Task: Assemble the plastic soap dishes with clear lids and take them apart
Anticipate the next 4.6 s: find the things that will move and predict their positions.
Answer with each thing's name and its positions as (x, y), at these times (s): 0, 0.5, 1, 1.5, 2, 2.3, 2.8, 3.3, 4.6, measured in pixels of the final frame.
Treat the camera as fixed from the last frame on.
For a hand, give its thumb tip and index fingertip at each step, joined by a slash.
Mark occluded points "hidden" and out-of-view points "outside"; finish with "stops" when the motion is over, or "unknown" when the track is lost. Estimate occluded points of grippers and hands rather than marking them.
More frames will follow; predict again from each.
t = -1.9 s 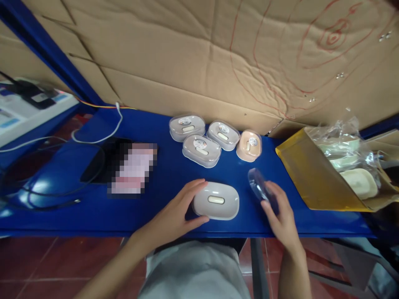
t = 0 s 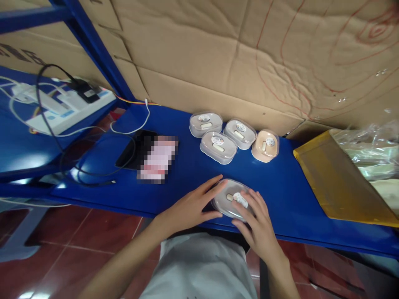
cream soap dish base: hidden hidden hidden hidden hidden hidden hidden (256, 184) (244, 199)
gray slotted soap dish tray: (231, 199) (274, 174) (280, 173) (280, 173) (280, 173) (280, 173) (270, 178) (256, 184) (250, 167)
clear lid with sticker: (234, 198) (275, 172) (282, 171) (282, 171) (282, 171) (282, 171) (272, 175) (256, 159) (262, 175)
gray slotted soap dish tray: (218, 148) (221, 149) (224, 169) (227, 164) (221, 151) (219, 147) (213, 144) stops
clear lid with sticker: (218, 144) (221, 146) (224, 159) (226, 144) stops
cream soap dish base: hidden hidden hidden hidden (216, 180) (218, 180) (222, 179) (220, 174) (208, 165)
clear lid with sticker: (268, 143) (268, 143) (268, 143) (268, 143) (268, 143) (268, 143) (268, 143) (268, 143) (278, 138)
left hand: (220, 214)/(227, 181) (211, 159)/(223, 142) (222, 174)/(226, 159) (224, 175)/(225, 169) (219, 160)/(221, 159) (217, 157)/(217, 158) (223, 196)/(233, 178) (221, 187)/(230, 175) (228, 206)/(226, 194)
right hand: (236, 218)/(234, 201) (268, 186)/(266, 168) (233, 172)/(230, 154) (230, 178)/(228, 167) (226, 187)/(220, 180) (233, 186)/(226, 177) (274, 180)/(271, 157) (252, 172)/(250, 170) (264, 158)/(263, 146)

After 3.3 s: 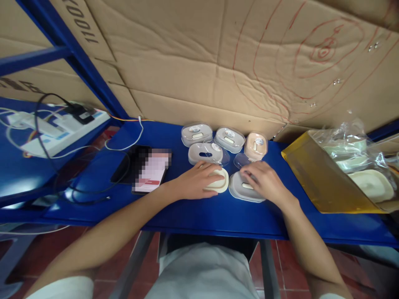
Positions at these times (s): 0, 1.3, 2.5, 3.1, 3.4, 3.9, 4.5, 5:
cream soap dish base: (247, 186) (237, 202) stops
gray slotted soap dish tray: (247, 187) (242, 173) stops
clear lid with sticker: (244, 163) (258, 184) stops
cream soap dish base: (213, 180) (201, 174) stops
peach slotted soap dish tray: (256, 147) (256, 147) (257, 152) (257, 154) (257, 152) (279, 145) (275, 146) (275, 146)
clear lid with sticker: (257, 144) (260, 142) (282, 152) stops
clear lid with sticker: (229, 136) (229, 136) (229, 136) (229, 136) (229, 136) (229, 136) (227, 136) (253, 135)
left hand: (215, 193)/(222, 180) (223, 211)/(220, 199) (221, 204)/(219, 192) stops
right hand: (242, 175)/(240, 174) (252, 162)/(250, 150) (256, 159)/(256, 155) (253, 160)/(254, 156) (257, 158)/(255, 155) (303, 147)/(295, 143) (229, 151)/(229, 134) (249, 136)/(245, 136)

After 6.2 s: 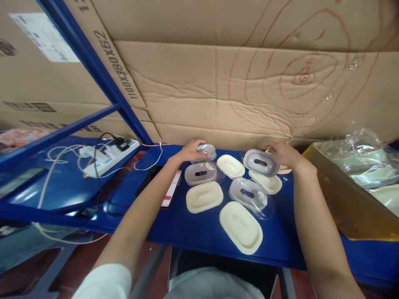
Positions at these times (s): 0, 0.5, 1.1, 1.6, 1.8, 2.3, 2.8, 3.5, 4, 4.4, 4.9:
cream soap dish base: (241, 227) (241, 227) (241, 227) (241, 227) (241, 227) (241, 227) (241, 227) (241, 227) (241, 227) (240, 229) (241, 189)
gray slotted soap dish tray: (247, 194) (247, 194) (247, 194) (247, 194) (247, 194) (247, 194) (247, 201) (233, 172) (230, 164) (233, 162) (233, 162)
clear lid with sticker: (259, 202) (259, 202) (259, 202) (259, 202) (259, 202) (259, 202) (254, 194) hidden hidden (242, 167) (242, 167)
gray slotted soap dish tray: (201, 174) (201, 174) (201, 174) (201, 174) (201, 174) (201, 174) (201, 174) (200, 165) (200, 158) stops
cream soap dish base: (204, 197) (204, 197) (204, 197) (204, 197) (204, 197) (204, 197) (206, 199) (207, 185) (208, 174) (204, 174) (204, 174)
gray slotted soap dish tray: (261, 163) (254, 156) stops
gray slotted soap dish tray: (206, 152) (222, 153) (223, 155) (222, 153) (215, 148) (198, 151) (193, 150) stops
clear lid with sticker: (206, 149) (222, 149) (257, 153) stops
left hand: (208, 155)/(206, 144) (227, 160)/(227, 144) (227, 156)/(225, 153) (226, 158)/(223, 152) (218, 151)/(215, 147) (208, 159)/(208, 154) (207, 211)/(215, 184) (210, 194)/(217, 183) (219, 185)/(222, 175) (233, 249)/(241, 226) (236, 199)/(233, 199)
right hand: (267, 150)/(262, 149) (234, 163)/(227, 145) (262, 140)/(261, 136) (235, 160)/(230, 151) (236, 163)/(232, 156) (246, 192)/(236, 175) (248, 217)/(248, 190) (238, 177)/(235, 165) (236, 147)/(233, 144) (255, 182)/(249, 177) (263, 177)/(258, 172)

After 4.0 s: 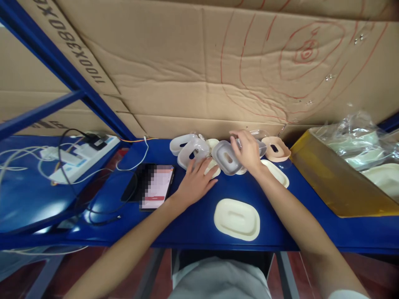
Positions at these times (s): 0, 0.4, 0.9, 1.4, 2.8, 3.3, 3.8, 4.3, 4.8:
cream soap dish base: (237, 219) (240, 220) (240, 182) (227, 144) stops
cream soap dish base: (204, 170) (200, 172) (200, 172) (200, 172) (200, 171) (198, 172) (195, 173) stops
cream soap dish base: (275, 174) (271, 172) (270, 171) (276, 174) (264, 171) (269, 175) (254, 196) (247, 197) (229, 195)
left hand: (216, 180)/(219, 169) (235, 242)/(242, 220) (235, 193)/(232, 193) (224, 152)/(226, 151) (212, 176)/(217, 172) (218, 182)/(222, 179) (232, 214)/(239, 201) (236, 221)/(235, 206) (222, 210)/(232, 190)
right hand: (232, 138)/(228, 135) (253, 174)/(247, 169) (262, 168)/(256, 164) (246, 183)/(242, 175) (256, 164)/(245, 159) (261, 167)/(263, 168) (245, 196)/(247, 200) (248, 166)/(254, 156) (245, 160)/(249, 154)

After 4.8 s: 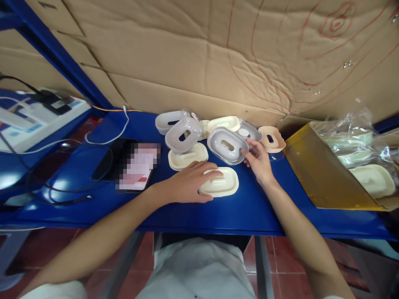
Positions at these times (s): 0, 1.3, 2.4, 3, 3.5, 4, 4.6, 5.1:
gray slotted soap dish tray: (228, 145) (217, 183) (220, 181) stops
clear lid with sticker: (234, 152) (234, 152) (234, 152) (232, 156) (236, 154) (228, 173) (224, 177) (224, 178)
cream soap dish base: (219, 182) (221, 199) (220, 194) (222, 181) (222, 181) (222, 181) hidden hidden
left hand: (210, 196)/(223, 177) (206, 204)/(221, 167) (211, 198)/(224, 177) (211, 194)/(221, 170) (210, 172)/(215, 154) (214, 185)/(224, 162) (215, 191)/(221, 167) (214, 195)/(225, 168)
right hand: (241, 148)/(245, 141) (238, 201)/(227, 195) (228, 198)/(220, 188) (244, 167)/(236, 165) (246, 167)/(244, 164) (248, 163)/(242, 164) (234, 197)/(226, 168) (232, 196)/(224, 168)

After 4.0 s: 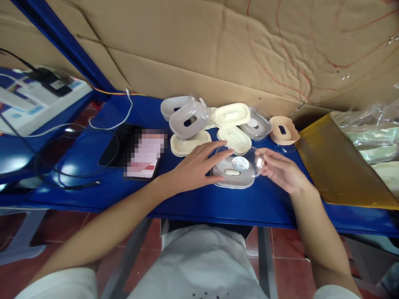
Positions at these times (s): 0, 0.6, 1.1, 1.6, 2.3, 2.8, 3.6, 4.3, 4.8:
gray slotted soap dish tray: (233, 173) (233, 172) (232, 172) (231, 169) (229, 167) (278, 169) (289, 169) stops
clear lid with sticker: (238, 164) (235, 168) (234, 169) (232, 166) (231, 165) (279, 166) (290, 167) stops
gray slotted soap dish tray: (190, 120) (190, 120) (190, 120) (190, 120) (190, 120) (190, 120) (190, 120) (190, 120) (222, 149)
clear lid with sticker: (198, 110) (198, 110) (198, 110) (198, 110) (198, 110) (198, 110) (198, 110) (200, 111) (213, 108)
cream soap dish base: (234, 139) (234, 139) (234, 139) (234, 139) (234, 139) (234, 139) (229, 160) (227, 164) (231, 167)
left hand: (222, 175)/(234, 152) (223, 182)/(230, 158) (222, 186)/(235, 159) (220, 180)/(233, 155) (226, 184)/(235, 155) (211, 160)/(215, 144) (219, 176)/(226, 162) (192, 135)/(185, 115) (214, 154)/(210, 145)
right hand: (260, 154)/(253, 155) (242, 189)/(236, 159) (240, 188)/(234, 159) (234, 183)/(234, 155) (233, 183)/(232, 155) (275, 180)/(286, 157) (244, 154)/(238, 150) (231, 166)/(225, 160) (240, 170)/(241, 144)

